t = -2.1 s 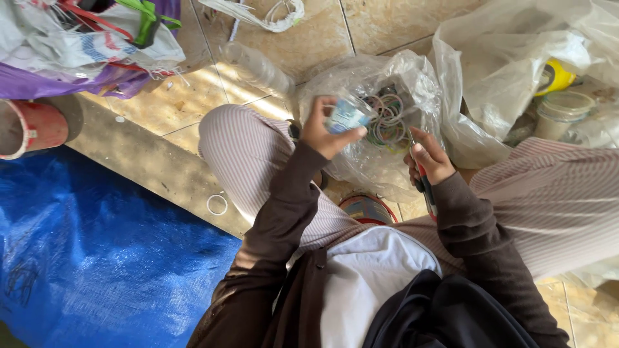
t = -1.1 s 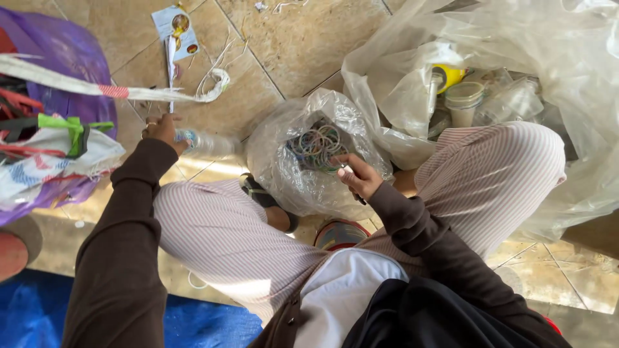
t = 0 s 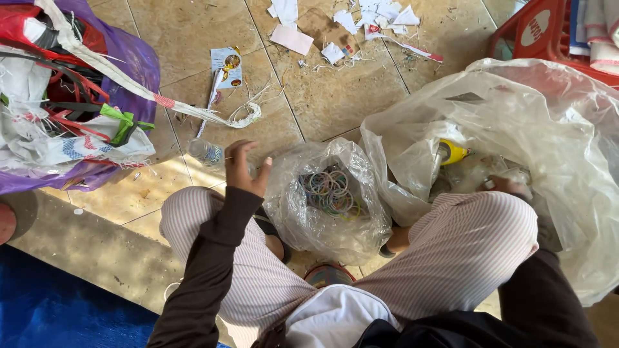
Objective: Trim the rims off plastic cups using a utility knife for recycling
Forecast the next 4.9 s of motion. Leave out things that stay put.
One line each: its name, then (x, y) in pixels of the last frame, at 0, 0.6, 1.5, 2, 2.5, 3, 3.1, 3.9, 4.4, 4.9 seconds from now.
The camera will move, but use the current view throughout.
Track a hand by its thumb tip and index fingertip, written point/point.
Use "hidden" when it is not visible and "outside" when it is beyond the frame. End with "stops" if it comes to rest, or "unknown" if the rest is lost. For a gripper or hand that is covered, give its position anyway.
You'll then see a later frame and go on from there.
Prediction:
red and black utility knife: hidden (443, 191) (510, 154) (348, 221) (340, 216) (343, 218) (342, 216) (331, 206) stops
clear plastic cup: hidden (406, 181) (292, 176) (307, 191) (303, 195) (302, 196) (301, 197) (303, 201) stops
clear cup with yellow rim: hidden (416, 164) (440, 166) (458, 167) stops
left hand: (269, 158)/(257, 143) (406, 222)/(385, 168) (297, 182)/(260, 142) (314, 188)/(301, 167) (311, 201)/(295, 171) (309, 204)/(296, 174) (310, 205)/(297, 176) (301, 191)/(304, 189) (300, 195)/(303, 195) (299, 195)/(301, 196)
right hand: (493, 184)/(500, 173) (425, 195)/(433, 179) (507, 104)/(514, 75) (349, 177)/(341, 174) (330, 197)/(320, 176) (330, 196)/(316, 182) (330, 196)/(317, 184) (323, 206)/(313, 193) (323, 204)/(314, 194) (321, 201)/(311, 194)

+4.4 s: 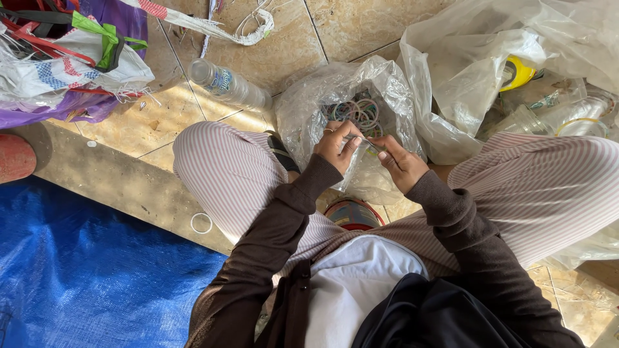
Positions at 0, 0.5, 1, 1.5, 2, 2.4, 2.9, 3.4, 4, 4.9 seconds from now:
red and black utility knife: (389, 157) (388, 155) (398, 163) (389, 159) (387, 157) (389, 160) (391, 174) (386, 162) (395, 153) (406, 155)
clear plastic cup: (354, 153) (354, 153) (352, 154) (353, 152) (353, 153) (353, 154) (356, 152) (358, 157) (354, 138) (350, 139)
left hand: (358, 139)/(361, 140) (357, 139)/(358, 140) (357, 141)/(355, 144) (359, 138)/(357, 140) (358, 136)/(352, 144) (358, 136)/(351, 144) (360, 136)/(351, 145) (366, 143)/(358, 149) (360, 135)/(343, 119) (345, 145)/(346, 125)
right hand: (381, 153)/(371, 142) (381, 149)/(369, 141) (373, 158)/(369, 146) (378, 157)/(372, 138) (371, 154)/(369, 147) (369, 155)/(367, 144) (377, 150)/(364, 140) (372, 156)/(370, 141) (379, 153)/(380, 140) (376, 154)/(384, 132)

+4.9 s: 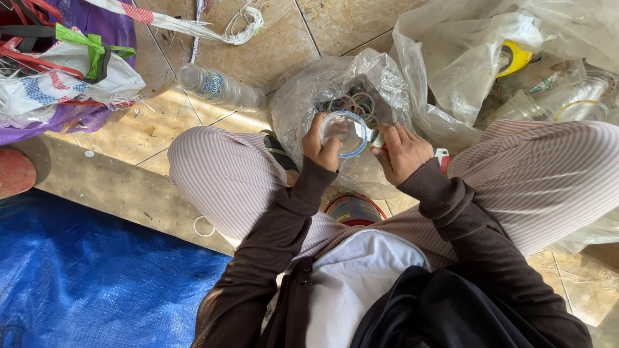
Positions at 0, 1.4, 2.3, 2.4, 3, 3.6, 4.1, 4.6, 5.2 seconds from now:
red and black utility knife: (401, 149) (399, 144) (407, 133) (406, 132) (401, 142) (401, 146) (401, 147) (401, 149) (400, 142)
clear plastic cup: (343, 135) (346, 117) (349, 121) stops
left hand: (339, 142)/(339, 122) (357, 130)/(353, 139) (363, 137)/(355, 142) (365, 139)/(357, 142) (363, 132)/(357, 125) (365, 134)/(356, 139) stops
right hand: (371, 150)/(377, 127) (368, 142)/(377, 122) (377, 137)/(383, 114) (378, 138)/(383, 115) (374, 138)/(380, 118) (372, 141)/(376, 124) (373, 143)/(377, 127) stops

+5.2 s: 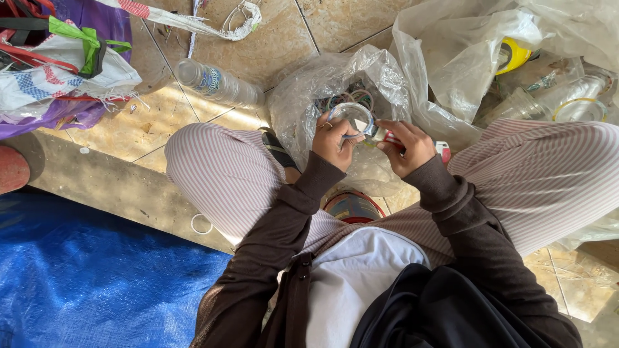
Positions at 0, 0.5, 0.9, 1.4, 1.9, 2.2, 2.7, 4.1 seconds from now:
red and black utility knife: (400, 141) (403, 141) (403, 144) (397, 147) (397, 147) (412, 140) (401, 154) (385, 144)
clear plastic cup: (349, 124) (350, 126) (351, 128) (346, 128) (346, 126) (359, 133) (366, 132) (337, 110)
left hand: (366, 136)/(354, 139) (369, 142)/(353, 145) (369, 140)/(354, 142) (364, 134)/(359, 134) (361, 134)/(356, 142) (373, 145)/(366, 152) (358, 126)/(352, 131) (348, 119)/(326, 109)
right hand: (374, 146)/(377, 125) (377, 141)/(380, 122) (374, 139)/(374, 117) (371, 145)/(374, 126) (373, 145)/(380, 131) (386, 135)/(391, 121) (383, 137)/(388, 136) (374, 141)/(380, 130)

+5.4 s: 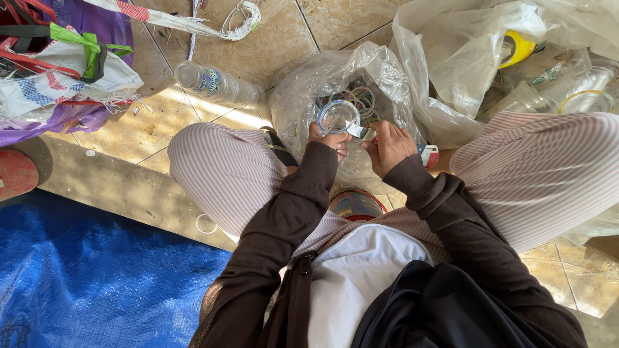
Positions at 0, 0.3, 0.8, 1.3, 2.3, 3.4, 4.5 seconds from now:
left hand: (346, 136)/(326, 122) (344, 137)/(327, 122) (339, 124)/(323, 122) (346, 133)/(333, 116) (339, 120)/(321, 124) (348, 130)/(332, 116) (345, 125)/(323, 109)
right hand: (360, 145)/(372, 128) (362, 142)/(372, 126) (360, 143)/(357, 114) stops

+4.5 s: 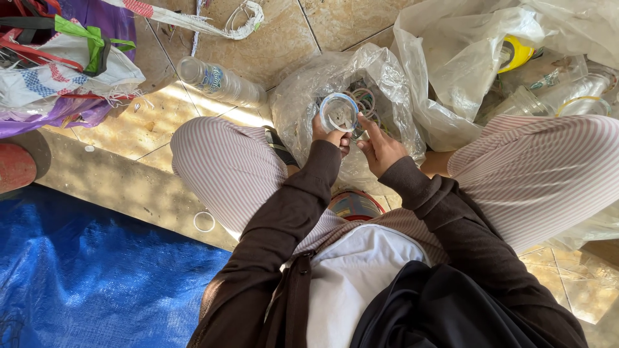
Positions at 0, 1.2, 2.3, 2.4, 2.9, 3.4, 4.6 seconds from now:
red and black utility knife: (379, 147) (379, 144) (380, 141) (400, 117) (385, 141) (388, 144) (385, 137)
clear plastic cup: (339, 113) (342, 119) (343, 130) (353, 142) (339, 122) (344, 130) (303, 104)
blue and white cup rim ring: (339, 111) (345, 115) (355, 120) (384, 100) hidden hidden hidden
left hand: (345, 127)/(324, 110) (348, 127)/(329, 114) (353, 140)/(335, 128) (360, 152)/(343, 138) (348, 133)/(329, 121) (357, 138)/(344, 129) (323, 108)/(300, 90)
right hand: (358, 142)/(359, 117) (361, 140)/(361, 123) (368, 133)/(367, 125) (390, 113)/(387, 109) (374, 137)/(370, 122) (369, 139)/(371, 116) (370, 132)/(369, 119)

